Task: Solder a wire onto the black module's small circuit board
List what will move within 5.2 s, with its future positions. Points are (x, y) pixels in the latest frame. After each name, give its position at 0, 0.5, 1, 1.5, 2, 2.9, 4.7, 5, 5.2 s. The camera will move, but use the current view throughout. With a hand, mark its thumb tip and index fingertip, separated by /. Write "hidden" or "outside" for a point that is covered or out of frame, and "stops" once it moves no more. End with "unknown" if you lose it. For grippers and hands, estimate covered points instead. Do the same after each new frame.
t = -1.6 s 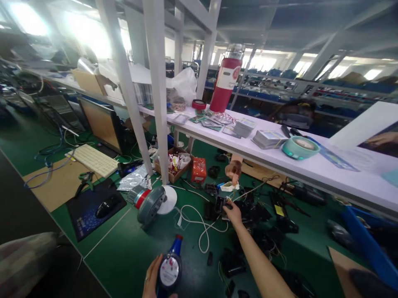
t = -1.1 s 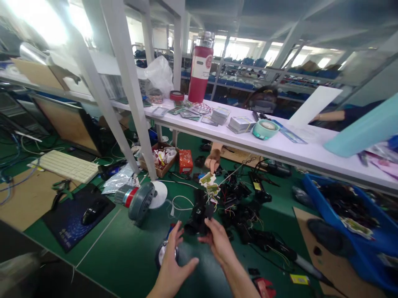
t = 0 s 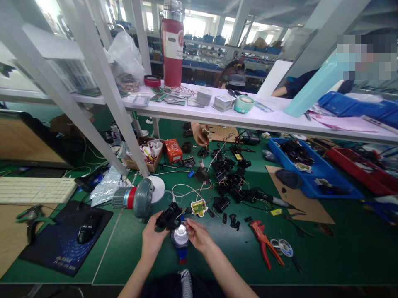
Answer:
black module with wired circuit board: (174, 216) (179, 204) (196, 200) (198, 201) (197, 206) (195, 210) (207, 192) (207, 196) (206, 196)
red and black soldering iron: hidden hidden hidden hidden hidden hidden hidden (253, 183) (235, 187)
left hand: (168, 226)/(163, 213) (173, 212)/(173, 199) (187, 202)/(196, 190) (190, 204)/(200, 192) (192, 202)/(197, 191) (189, 205)/(187, 194) (208, 194)/(209, 198) (207, 199)/(208, 203) (207, 200)/(208, 203)
right hand: (187, 220)/(189, 223) (190, 211)/(185, 207) (197, 214)/(196, 208) (194, 211)/(196, 209) (203, 214)/(204, 212) (205, 214)/(206, 215) unknown

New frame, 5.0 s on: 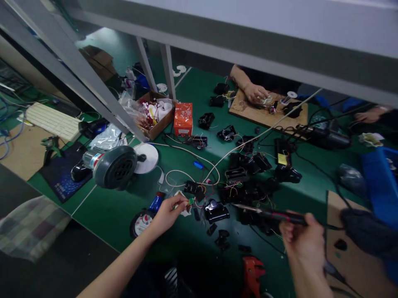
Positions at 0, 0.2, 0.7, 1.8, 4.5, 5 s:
red and black soldering iron: (280, 215) (242, 206) (232, 201) (232, 201) (309, 157) hidden
right hand: (307, 211)/(294, 213) (259, 202)/(249, 203) (245, 194)/(237, 197) (245, 195)/(237, 197) (301, 161)/(311, 159) (229, 240)/(234, 223)

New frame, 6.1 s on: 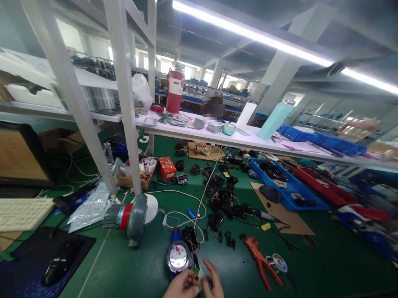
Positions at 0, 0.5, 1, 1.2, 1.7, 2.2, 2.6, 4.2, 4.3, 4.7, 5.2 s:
black module with wired circuit board: (195, 261) (195, 269) (194, 268) (194, 268) (197, 272) stops
left hand: (195, 292)/(194, 280) (194, 288)/(194, 280) (189, 281)/(193, 277) (189, 280)/(193, 276) (192, 284)/(196, 278) stops
right hand: (204, 280)/(203, 263) (201, 273)/(196, 279) (199, 268)/(191, 274) (198, 268)/(190, 273) (203, 270)/(194, 278) (203, 269)/(194, 275) stops

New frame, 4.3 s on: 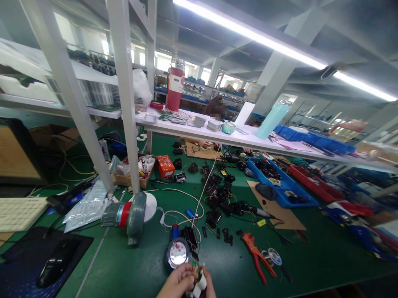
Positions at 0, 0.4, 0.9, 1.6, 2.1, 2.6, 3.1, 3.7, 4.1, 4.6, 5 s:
black module with wired circuit board: (197, 266) (196, 266) (197, 267) (195, 263) (197, 264) (193, 261) (192, 259) (193, 261) stops
left hand: (193, 277)/(196, 272) (193, 277)/(196, 272) (193, 278)/(196, 271) (200, 291)/(201, 273) (199, 296)/(202, 275) (194, 274)/(191, 278) (189, 267)/(187, 276) (189, 268)/(189, 275) stops
right hand: (201, 264)/(193, 272) (201, 264)/(192, 272) (201, 266)/(192, 271) (201, 262)/(195, 267) (202, 256)/(199, 264) (197, 246)/(192, 248) (197, 252)/(196, 252) (198, 258)/(195, 253) stops

